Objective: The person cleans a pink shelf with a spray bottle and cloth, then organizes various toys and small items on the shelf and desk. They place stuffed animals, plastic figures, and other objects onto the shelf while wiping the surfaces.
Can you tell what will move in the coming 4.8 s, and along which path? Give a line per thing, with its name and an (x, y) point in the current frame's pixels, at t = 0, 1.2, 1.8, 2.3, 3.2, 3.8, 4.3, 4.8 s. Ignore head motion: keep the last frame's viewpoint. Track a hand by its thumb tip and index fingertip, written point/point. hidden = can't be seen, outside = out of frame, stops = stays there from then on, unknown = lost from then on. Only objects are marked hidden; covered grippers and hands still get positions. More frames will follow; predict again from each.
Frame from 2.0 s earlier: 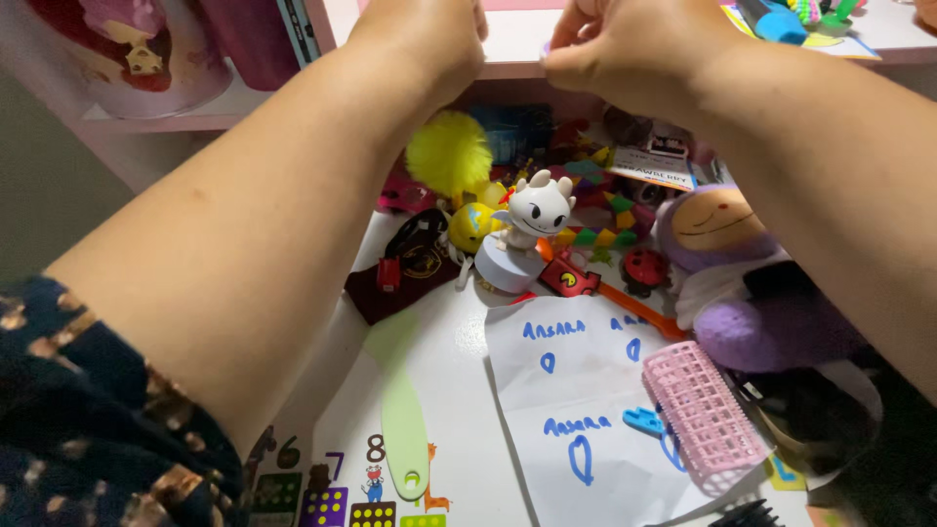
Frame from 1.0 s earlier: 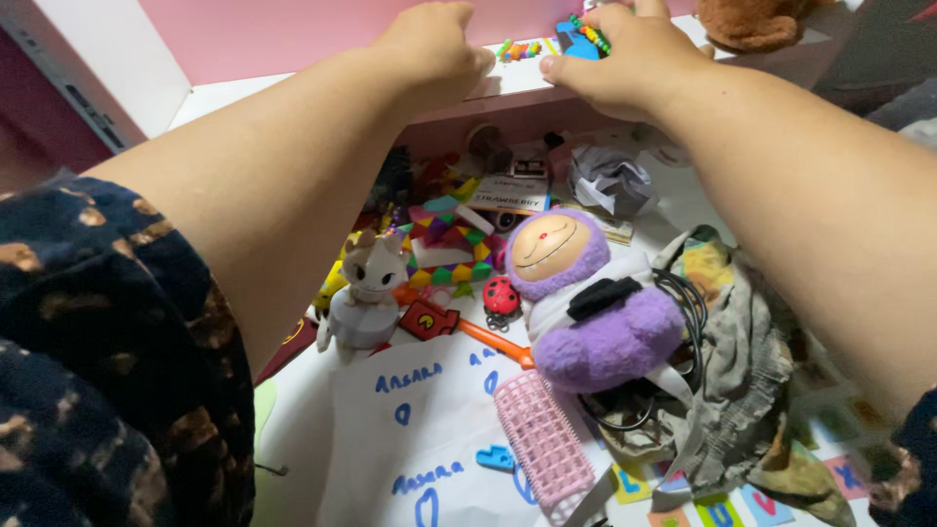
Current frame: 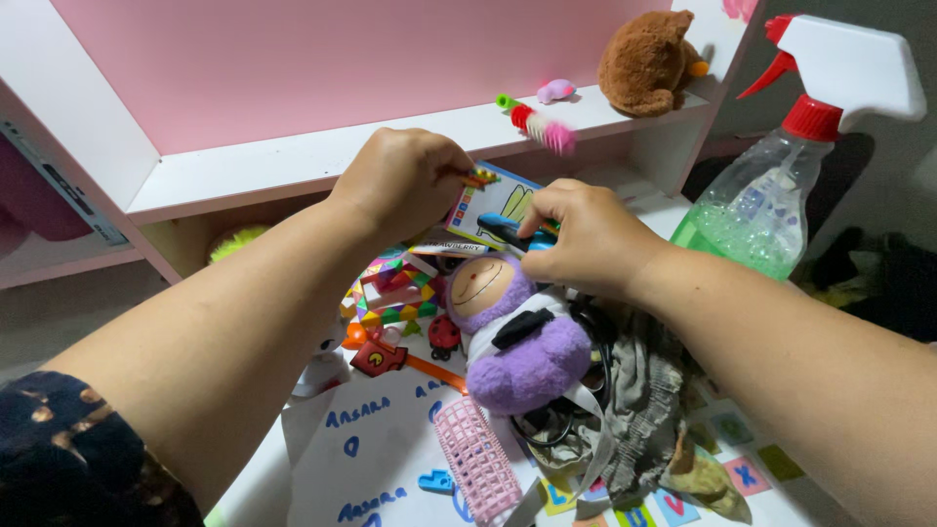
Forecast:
brown plush capybara: (647, 66) (647, 66) (632, 56) (537, 96) (413, 315) (401, 312) stops
gray patterned cloth: (644, 410) (644, 410) (644, 410) (644, 410) (644, 410) (608, 308) (297, 245) outside
banana picture card with blue and green toys: (501, 209) (547, 216) stops
left hand: (454, 178)/(466, 168) (432, 166)/(440, 143) (429, 170)/(442, 142) (434, 175)/(437, 110) (379, 325)/(392, 298) (383, 287)/(373, 285) (229, 152)/(288, 139) (153, 182)/(228, 178)
right hand: (531, 263)/(531, 236) (495, 129)/(511, 120) (559, 80)/(589, 32) (534, 133)/(541, 64) (463, 309)/(449, 288) (611, 254)/(588, 219) (498, 134)/(459, 125) (234, 243)/(210, 256)

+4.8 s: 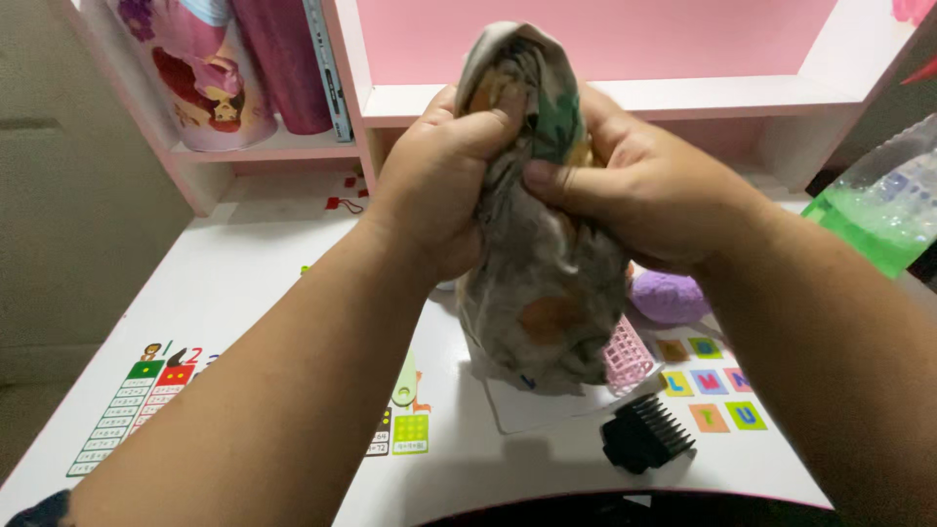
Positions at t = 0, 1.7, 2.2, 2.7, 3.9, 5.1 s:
gray patterned cloth: (534, 220) outside outside (588, 422) (503, 82) (427, 74)
spray bottle of green cleaner: (886, 198) outside (865, 15) (329, 279) (289, 216) (296, 205)
left hand: (496, 74)/(533, 81) outside/(908, 79) outside (407, 162)/(386, 147) (332, 143)/(301, 133) (323, 136)/(309, 136)
right hand: (587, 103)/(525, 129) (914, 285)/outside (932, 236)/(908, 260) (525, 316)/(535, 335) (490, 76)/(518, 67) (423, 48)/(424, 33)

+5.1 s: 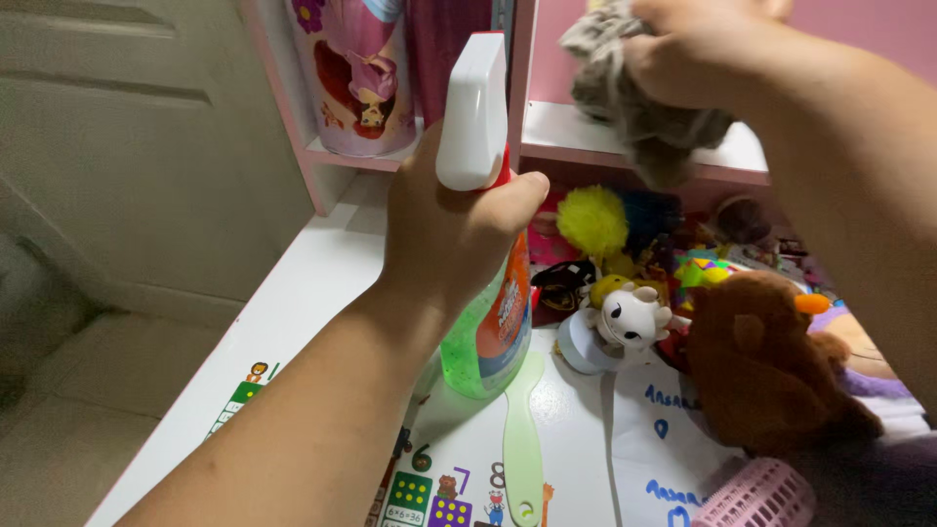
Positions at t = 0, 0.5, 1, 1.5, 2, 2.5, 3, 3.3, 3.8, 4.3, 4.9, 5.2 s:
gray patterned cloth: (644, 88) (620, 138) (611, 35) (559, 87) (784, 106) (835, 105) outside stops
spray bottle of green cleaner: (483, 278) (486, 278) (487, 278) (492, 282) (494, 283) (507, 279) (634, 305) stops
left hand: (531, 179)/(504, 171) (538, 183)/(511, 157) (542, 185)/(509, 166) (552, 186)/(518, 146) (554, 190)/(509, 166) (574, 175)/(510, 140) (737, 249)/outside unknown
right hand: (638, 49)/(638, 27) (574, 114)/(559, 112) (599, 109)/(580, 97) (569, 123)/(570, 99) (791, 143)/(791, 116) (825, 150)/(836, 108) outside outside outside outside outside outside

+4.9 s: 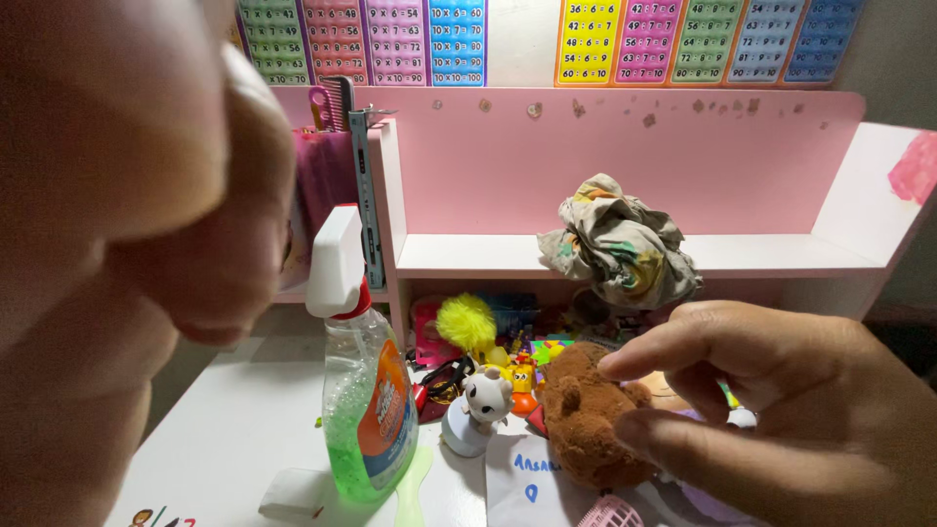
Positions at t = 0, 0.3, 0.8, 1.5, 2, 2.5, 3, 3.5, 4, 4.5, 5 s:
gray patterned cloth: (618, 244) (618, 244) (598, 264) (571, 266) (594, 220) (501, 278) (463, 188) (459, 184) (661, 227) (608, 166) (479, 233)
spray bottle of green cleaner: (363, 392) (363, 392) (363, 392) (363, 392) (363, 392) (378, 379) (381, 366) (396, 348) (425, 305) (405, 296) (331, 332)
left hand: (308, 97)/(370, 69) (518, 316)/(539, 267) (527, 301)/(512, 302) (513, 338)/(486, 309) (509, 244)/(487, 250) (413, 339)/(386, 281) (430, 273)/(418, 259) (447, 253)/(431, 248) (491, 222)/(475, 222) (464, 221)/(447, 213) (365, 261)/(346, 241)
right hand: (653, 442)/(638, 378) (595, 334)/(574, 304) (592, 256)/(599, 242) (569, 266)/(568, 255) (597, 201)/(605, 186) (504, 286)/(503, 249) (475, 184)/(480, 143) (464, 197)/(441, 178) (671, 232)/(684, 217) (621, 164)/(635, 132) (483, 249)/(465, 231)

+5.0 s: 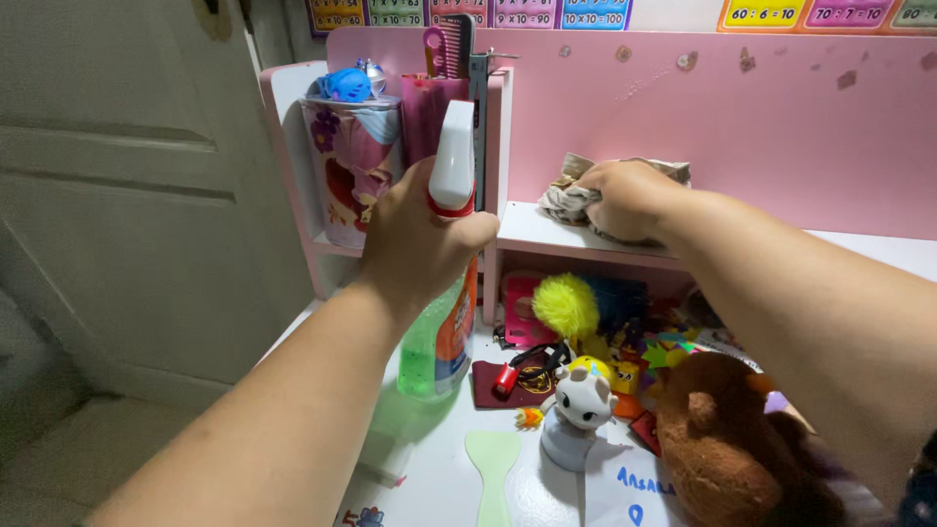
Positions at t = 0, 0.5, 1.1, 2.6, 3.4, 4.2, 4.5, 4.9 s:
gray patterned cloth: (600, 193) (566, 230) (847, 268) outside outside (566, 205) (671, 229) outside
spray bottle of green cleaner: (439, 293) (444, 324) (471, 291) stops
left hand: (485, 216)/(462, 189) (492, 248)/(466, 212) (543, 233)/(513, 166) (736, 344)/(714, 258) (640, 329)/(580, 272) (597, 317)/(527, 204) (626, 334)/(608, 248) (650, 338)/(623, 270)
right hand: (598, 213)/(576, 189) (512, 225)/(512, 217) (810, 253)/(812, 237) outside (920, 150)/outside (530, 236)/(532, 228) (646, 250)/(637, 244) (929, 279)/(921, 264)

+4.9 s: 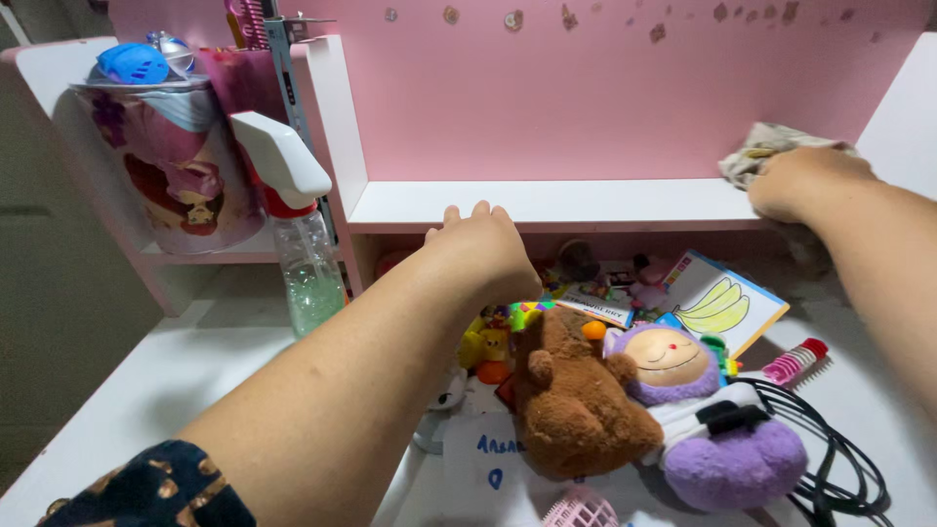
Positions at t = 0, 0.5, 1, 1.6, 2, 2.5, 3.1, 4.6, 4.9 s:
brown plush capybara: (575, 395) (575, 395) (575, 395) (575, 395) (575, 395) (584, 412) (671, 240) (813, 136) (819, 138)
purple plush doll: (703, 414) (703, 414) (703, 414) (703, 414) (703, 414) (706, 414) (857, 224) (929, 140) (929, 143)
gray patterned cloth: (783, 168) (695, 157) (874, 171) outside outside stops
left hand: (519, 289)/(492, 223) (659, 281)/(620, 191) (625, 295)/(611, 204) (606, 224)/(575, 227) (580, 308)/(533, 287) (624, 450)/(523, 362) (695, 300)/(702, 215) (817, 159)/(766, 125) (830, 165)/(742, 129)
right hand: (765, 196)/(761, 184) (655, 195)/(648, 182) (826, 183)/(847, 172) outside (796, 368)/(799, 338) (650, 397)/(691, 339) (795, 253)/outside (922, 172)/outside (910, 187)/outside

